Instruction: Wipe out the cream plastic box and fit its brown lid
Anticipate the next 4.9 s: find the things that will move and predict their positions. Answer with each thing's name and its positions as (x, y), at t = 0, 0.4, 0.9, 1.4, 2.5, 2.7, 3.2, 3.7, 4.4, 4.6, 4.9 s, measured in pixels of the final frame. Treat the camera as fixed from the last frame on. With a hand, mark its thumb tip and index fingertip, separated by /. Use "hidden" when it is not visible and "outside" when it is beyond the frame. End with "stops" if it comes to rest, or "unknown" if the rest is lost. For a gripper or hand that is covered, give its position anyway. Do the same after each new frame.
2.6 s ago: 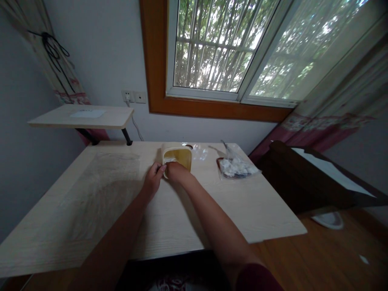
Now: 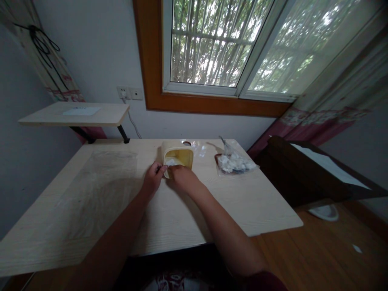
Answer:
small white wipe: (172, 162) (180, 164) (170, 165) (176, 164) (167, 166) (168, 166) (173, 165) (171, 166) (167, 167) stops
right hand: (172, 176)/(172, 172) (180, 177)/(178, 173) (173, 181)/(168, 170) (177, 180)/(173, 171) (171, 182)/(165, 170) (172, 182)/(166, 171) (176, 181)/(172, 169) (176, 182)/(170, 171) (172, 184)/(165, 172) stops

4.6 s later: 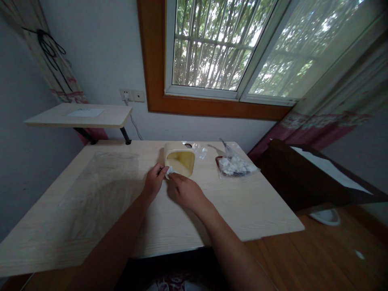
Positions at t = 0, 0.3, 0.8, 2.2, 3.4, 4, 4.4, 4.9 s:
small white wipe: (170, 170) (168, 170) (166, 166) hidden (181, 169) (180, 168) (180, 167) (171, 168)
left hand: (167, 168)/(165, 173) (166, 167)/(164, 173) (163, 165)/(162, 171) (162, 165)/(161, 170) (164, 165)/(163, 171) (163, 165)/(162, 169) (163, 164)/(161, 167) (167, 167)/(164, 172)
right hand: (177, 187)/(168, 175) (176, 186)/(167, 174) (167, 176)/(166, 171) (162, 166)/(165, 162) (186, 184)/(181, 173) (184, 181)/(180, 172) (180, 179)/(177, 169) (171, 175)/(171, 166)

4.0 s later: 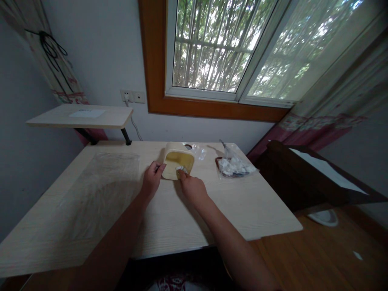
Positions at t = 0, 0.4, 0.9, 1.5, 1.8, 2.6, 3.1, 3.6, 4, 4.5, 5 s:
cream plastic box: (179, 161) (180, 159) (179, 156) (171, 157) stops
small white wipe: (180, 168) (180, 167) (171, 168) (164, 172) (177, 165) (167, 169) (171, 166) (176, 164) (166, 168) (175, 164) (168, 167)
right hand: (184, 182)/(180, 172) (181, 179)/(178, 170) (172, 176)/(172, 167) (167, 182)/(165, 170) (175, 178)/(175, 166) (168, 183)/(166, 169) (170, 181)/(170, 167) (173, 179)/(173, 166) (167, 184)/(165, 169) (173, 179)/(174, 166) (170, 182)/(168, 168)

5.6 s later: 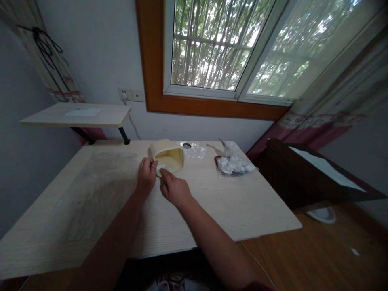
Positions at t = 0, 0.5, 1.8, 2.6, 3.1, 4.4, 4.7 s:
small white wipe: (162, 167) (169, 164) (167, 166) (168, 165) (169, 165) (165, 166) (165, 167)

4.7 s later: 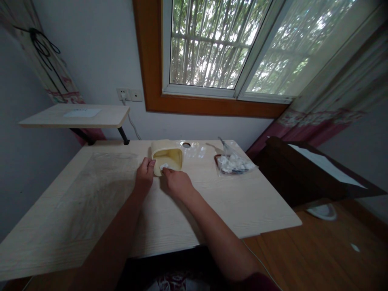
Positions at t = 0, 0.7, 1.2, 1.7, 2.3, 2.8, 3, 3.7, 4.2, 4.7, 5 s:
small white wipe: (164, 167) (161, 157) hidden hidden hidden hidden hidden (163, 159) (169, 164) stops
right hand: (168, 179)/(164, 172) (158, 165)/(159, 165) (156, 161)/(158, 163) (160, 161)/(165, 162) (158, 162)/(158, 162) (160, 161)/(163, 161) (161, 161)/(165, 161) (161, 166)/(161, 165) (172, 175)/(170, 169) (170, 180)/(166, 168) (173, 179)/(168, 167)

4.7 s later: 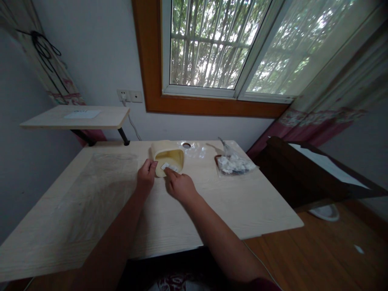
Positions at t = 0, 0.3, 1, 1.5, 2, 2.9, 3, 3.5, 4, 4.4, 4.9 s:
left hand: (156, 163)/(155, 168) (155, 163)/(155, 169) (155, 162)/(154, 168) (153, 162)/(153, 168) (154, 163)/(153, 168) (151, 161)/(151, 167) (150, 161)/(150, 167) (148, 161)/(150, 167) (163, 168)/(160, 173) (162, 167)/(159, 175) (158, 165)/(156, 171)

